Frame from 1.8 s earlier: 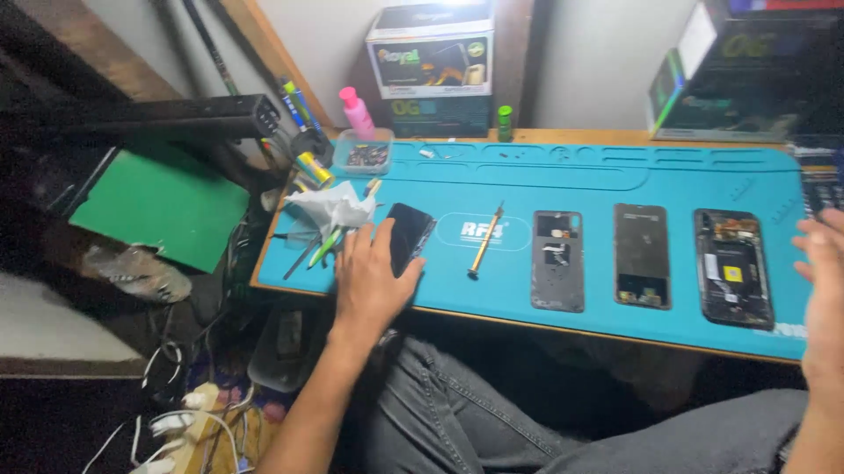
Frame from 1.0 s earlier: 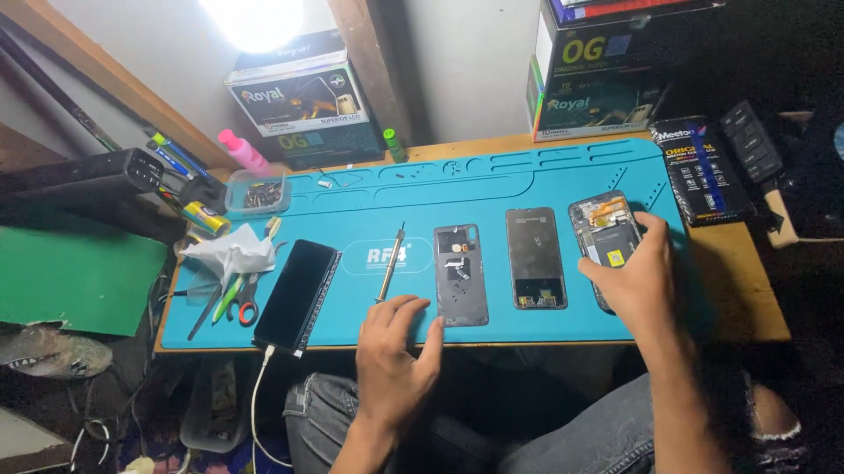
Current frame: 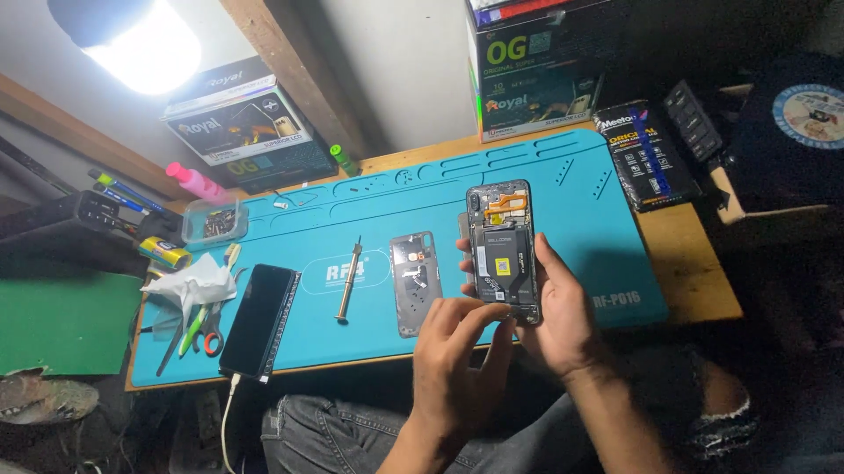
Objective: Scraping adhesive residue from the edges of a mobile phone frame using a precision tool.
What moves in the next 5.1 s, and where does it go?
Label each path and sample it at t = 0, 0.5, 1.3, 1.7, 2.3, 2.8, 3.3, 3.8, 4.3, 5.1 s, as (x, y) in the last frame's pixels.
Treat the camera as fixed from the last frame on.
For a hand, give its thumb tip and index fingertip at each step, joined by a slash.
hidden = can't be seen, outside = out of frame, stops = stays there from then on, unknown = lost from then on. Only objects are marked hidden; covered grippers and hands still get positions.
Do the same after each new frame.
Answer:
opened phone frame with battery: (504, 253) (522, 247) (504, 237) (515, 225) (506, 223) (506, 221) (510, 220) (512, 220) (530, 225) (550, 225)
gold precision screwdriver: (350, 282) (350, 282) (350, 282) (350, 282) (350, 282) (353, 278) (355, 280) (353, 276) (494, 327) (516, 327)
left hand: (507, 320)/(504, 310) (532, 317)/(535, 309) (502, 301)/(504, 290) (413, 295)/(421, 286) (373, 279)/(362, 267) (371, 281)/(365, 270) (354, 283)/(355, 266) (339, 282)/(344, 269) (489, 324)/(500, 318) (530, 323)/(527, 320)
right hand: (539, 235)/(477, 227) (554, 236)/(488, 226) (546, 223)/(483, 217) (564, 211)/(510, 194) (559, 215)/(506, 200) (562, 215)/(510, 199) (571, 212)/(513, 200) (576, 210)/(512, 199) (586, 214)/(517, 201) (602, 214)/(523, 202)

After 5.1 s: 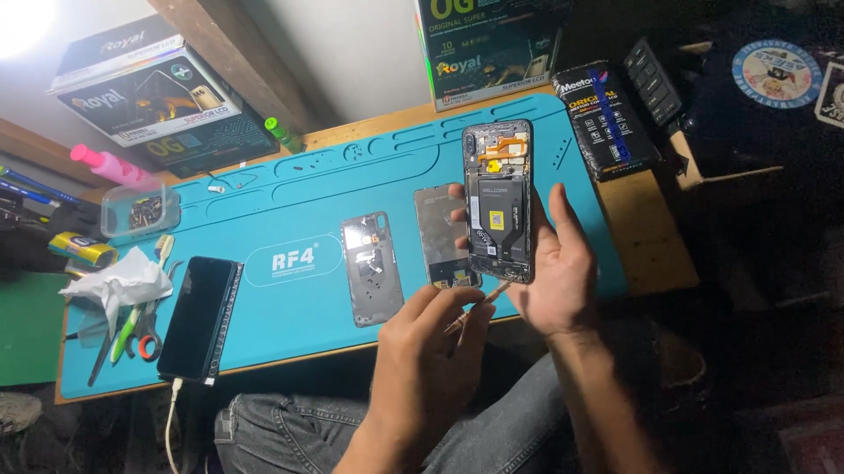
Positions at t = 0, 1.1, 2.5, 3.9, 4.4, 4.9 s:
opened phone frame with battery: (500, 201) (485, 205) (492, 209) (492, 206) (488, 206) (462, 264)
gold precision screwdriver: (472, 311) (472, 298) (475, 302) (314, 307) (282, 231) (282, 231)
left hand: (485, 308)/(481, 304) (482, 303)/(474, 301) (483, 303)/(468, 312) (360, 281)/(344, 301) (330, 248)/(316, 216) (373, 256)/(404, 233)
right hand: (558, 186)/(476, 175) (543, 190)/(469, 175) (556, 198)/(477, 177) (563, 193)/(479, 170) (561, 188)/(467, 170) (563, 193)/(448, 210)

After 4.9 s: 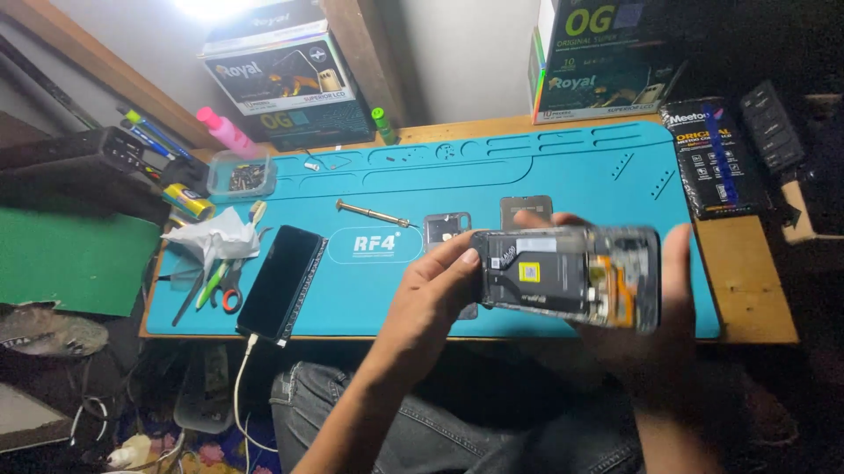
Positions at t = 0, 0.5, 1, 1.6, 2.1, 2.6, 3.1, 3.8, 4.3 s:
opened phone frame with battery: (564, 276) (568, 338) (533, 334) (494, 341) (491, 345) (514, 347) (547, 327) (469, 312) (398, 324)
left hand: (476, 253)/(503, 237) (481, 268)/(488, 257) (466, 294)/(465, 266) (429, 293)/(429, 283) (439, 284)/(435, 263) (461, 278)/(446, 281) (380, 297)/(384, 282) (202, 295)/(198, 285) (163, 326)/(177, 313)
right hand: (687, 223)/(560, 221) (554, 268)/(495, 242) (519, 260)/(477, 236) (470, 269)/(447, 244) (458, 274)/(444, 237) (483, 274)/(466, 232) (551, 255)/(511, 233) (466, 243)/(441, 225) (382, 254)/(372, 235)

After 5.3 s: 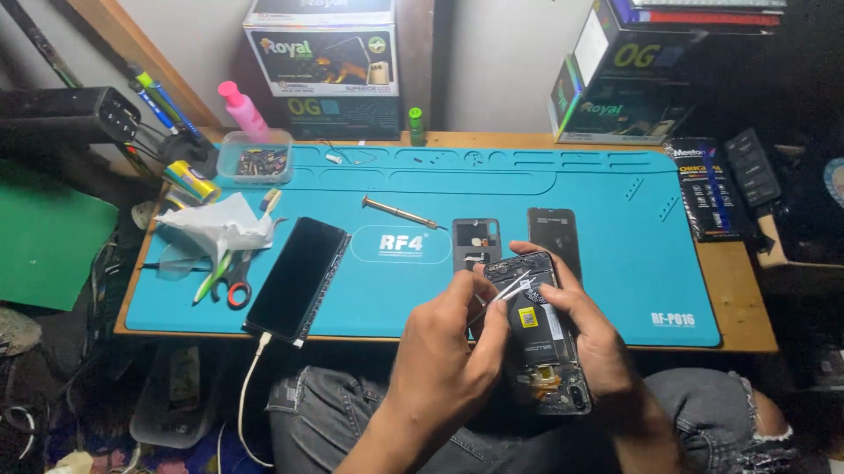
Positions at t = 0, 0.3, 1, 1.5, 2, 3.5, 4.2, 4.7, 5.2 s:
opened phone frame with battery: (538, 333) (555, 338) (553, 343) (573, 334) (544, 339) (651, 240) (664, 246) (664, 252) (652, 256)
gold precision screwdriver: (404, 215) (404, 215) (404, 215) (404, 215) (404, 215) (527, 286) (573, 307) (568, 300) (566, 298)
straight metal tweezers: (505, 292) (528, 289) (529, 292) (465, 274) (176, 293) (165, 306) stops
left hand: (500, 303)/(491, 306) (525, 300)/(515, 307) (527, 303)/(512, 307) (455, 286)/(456, 293) (167, 303)/(177, 287) (542, 286)/(544, 275) (581, 305)/(581, 302) (571, 299)/(573, 304) (568, 303)/(555, 321)
right hand: (545, 286)/(511, 243) (553, 289)/(524, 251) (542, 288)/(523, 256) (577, 279)/(541, 253) (530, 287)/(516, 268) (644, 257)/(624, 214) (712, 248)/(647, 215) (708, 264)/(634, 223) (695, 268)/(624, 231)

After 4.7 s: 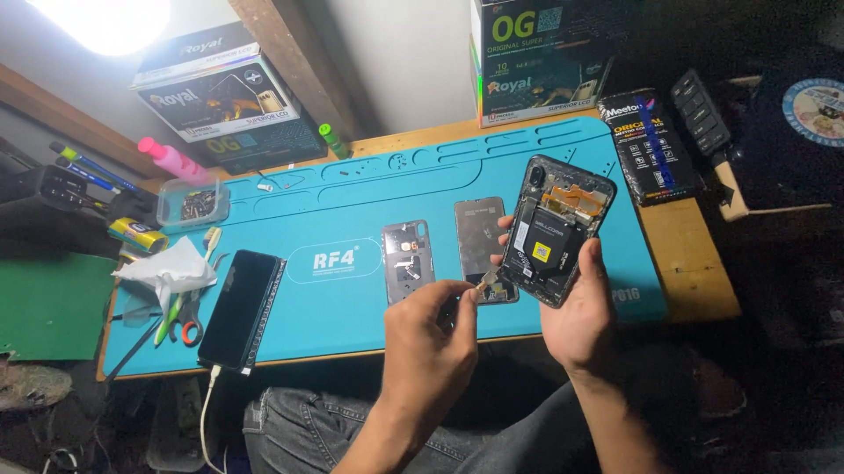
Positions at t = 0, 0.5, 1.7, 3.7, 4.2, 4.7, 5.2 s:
opened phone frame with battery: (558, 232) (548, 237) (576, 236) (571, 260) (560, 257) (515, 243) (540, 237)
gold precision screwdriver: (472, 295) (476, 292) (360, 278) (350, 269) stops
left hand: (472, 293)/(480, 297) (479, 296)/(466, 317) (366, 278)/(368, 261) (206, 262)/(199, 246) (144, 200)/(145, 195) (351, 283)/(373, 272) (469, 294)/(474, 303)
right hand: (594, 240)/(531, 204) (584, 246)/(525, 214) (630, 230)/(534, 211) (570, 215)/(553, 219) (566, 220)/(546, 210) (558, 219)/(476, 226) (586, 221)/(518, 204)

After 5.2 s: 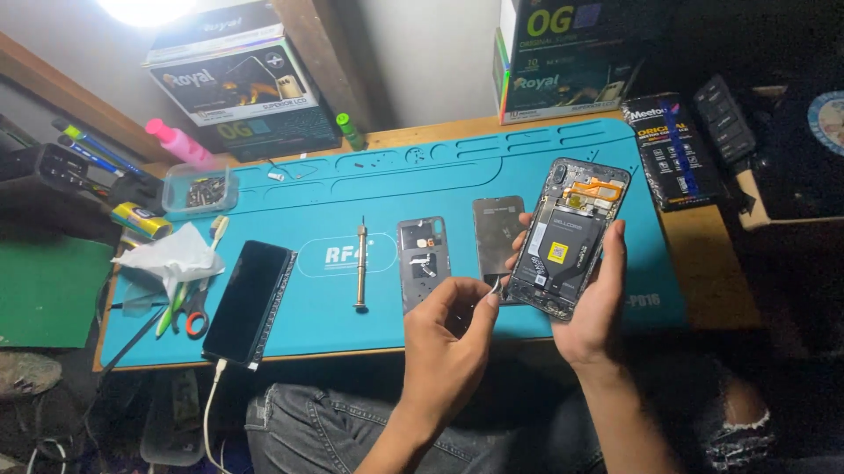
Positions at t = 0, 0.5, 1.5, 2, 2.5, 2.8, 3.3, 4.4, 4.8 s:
opened phone frame with battery: (567, 238) (578, 237) (584, 239) (583, 242) (576, 251) (579, 251) (591, 245) (584, 256) (571, 255)
left hand: (492, 295)/(497, 303) (507, 295)/(514, 285) (510, 297)/(517, 301) (509, 299)/(513, 306) (503, 298)/(507, 307) (504, 303)/(502, 307) (508, 301)/(512, 294) (501, 303)/(508, 300) (497, 307)/(503, 306)
right hand: (618, 224)/(544, 204) (632, 227)/(553, 203) (637, 229)/(556, 210) (639, 238)/(549, 218) (623, 257)/(547, 224) (628, 258)/(549, 227) (649, 243)/(574, 209) (635, 269)/(554, 228) (624, 246)/(545, 221)

